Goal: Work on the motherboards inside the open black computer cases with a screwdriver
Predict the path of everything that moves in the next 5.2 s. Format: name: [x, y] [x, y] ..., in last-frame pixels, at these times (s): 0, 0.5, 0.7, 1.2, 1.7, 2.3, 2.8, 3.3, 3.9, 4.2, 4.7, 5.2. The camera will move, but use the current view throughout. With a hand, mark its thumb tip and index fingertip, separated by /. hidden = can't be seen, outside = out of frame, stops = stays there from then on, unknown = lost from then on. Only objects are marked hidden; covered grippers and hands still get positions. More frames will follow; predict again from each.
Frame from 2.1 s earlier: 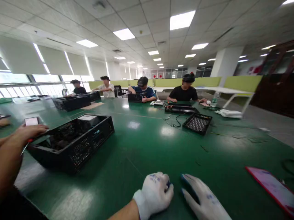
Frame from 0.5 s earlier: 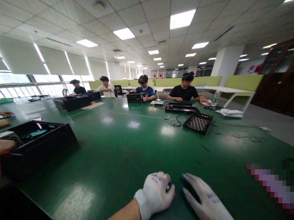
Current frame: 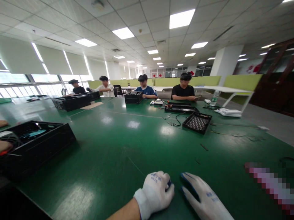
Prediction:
black computer case with dark motherboard: [133, 98] [133, 98] [133, 98] [133, 98] [135, 114] [140, 119] [152, 162] [159, 217] [162, 218] [162, 219] [162, 217] [159, 215]
CPU cooler with blue fan: hidden hidden hidden hidden hidden hidden [140, 149] [140, 149] [146, 176] [147, 175] [174, 167] [172, 163]
left hand: [172, 184]/[167, 186] [172, 185]/[167, 187] [172, 185]/[168, 186] [153, 150]/[154, 148] [136, 119]/[134, 112] [139, 123]/[139, 120] [150, 193]/[150, 187] outside [149, 193]/[140, 176] [148, 193]/[140, 175] [179, 188]/[166, 159] [172, 167]/[168, 154]
right hand: [183, 188]/[182, 175] [183, 188]/[181, 175] [183, 188]/[182, 175] [183, 187]/[182, 175] [183, 185]/[181, 173] [182, 184]/[180, 172] [193, 176]/[187, 169] [201, 178]/[195, 170] [201, 180]/[195, 173] [199, 180]/[194, 173] [197, 182]/[192, 175] [196, 183]/[191, 174]

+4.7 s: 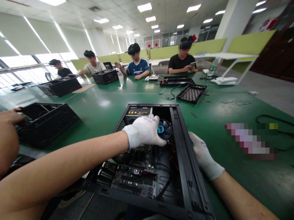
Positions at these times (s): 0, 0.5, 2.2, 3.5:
black computer case with dark motherboard: [149, 159] [148, 157] [153, 158] [155, 157]
left hand: [166, 143]/[157, 125] [162, 131]/[159, 122] [140, 147]/[147, 138] [140, 144]/[145, 139]

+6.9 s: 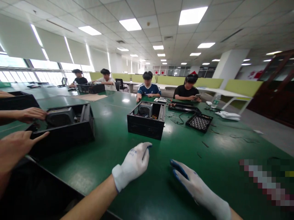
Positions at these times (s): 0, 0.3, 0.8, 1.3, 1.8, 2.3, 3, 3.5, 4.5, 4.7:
black computer case with loose memory stick: [147, 119] [149, 120] [150, 121] [153, 130] [181, 170] [183, 175] [182, 176] [181, 177] [179, 174] [180, 174]
CPU cooler with yellow-label fan: hidden hidden hidden hidden [168, 153] [165, 152] [162, 152] [183, 152] [175, 152] [175, 152]
left hand: [147, 150]/[151, 144] [153, 124]/[151, 120] [156, 121]/[152, 122] [160, 138]/[154, 137] [194, 216]/[187, 213] [187, 174]/[171, 162] [172, 163]/[159, 152] [194, 166]/[183, 148] [164, 167]/[164, 158] [161, 164]/[165, 156]
right hand: [175, 170]/[171, 160] [183, 169]/[178, 163] [184, 172]/[177, 166] [185, 170]/[179, 164] [215, 166]/[202, 157] [219, 168]/[207, 161] [218, 166]/[207, 160] stops

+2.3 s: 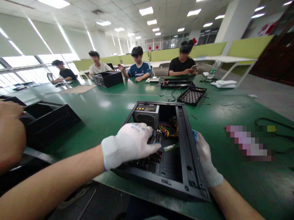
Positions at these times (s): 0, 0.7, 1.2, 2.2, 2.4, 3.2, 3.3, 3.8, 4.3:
CPU cooler with yellow-label fan: [145, 130] [148, 130] [169, 127] [165, 128] stops
left hand: [160, 145]/[148, 137] [154, 139]/[143, 131] [174, 137]/[165, 124] [149, 143]/[151, 136] [146, 141]/[152, 133] [144, 138]/[150, 134] stops

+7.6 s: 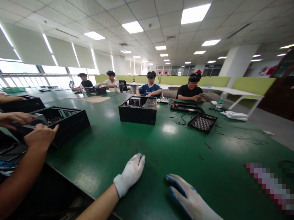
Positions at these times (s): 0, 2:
black computer case with drive bays: [138, 110] [147, 109]
left hand: [143, 160]/[145, 158] [147, 113]/[145, 111]
right hand: [172, 188]/[167, 176] [163, 199]/[161, 180]

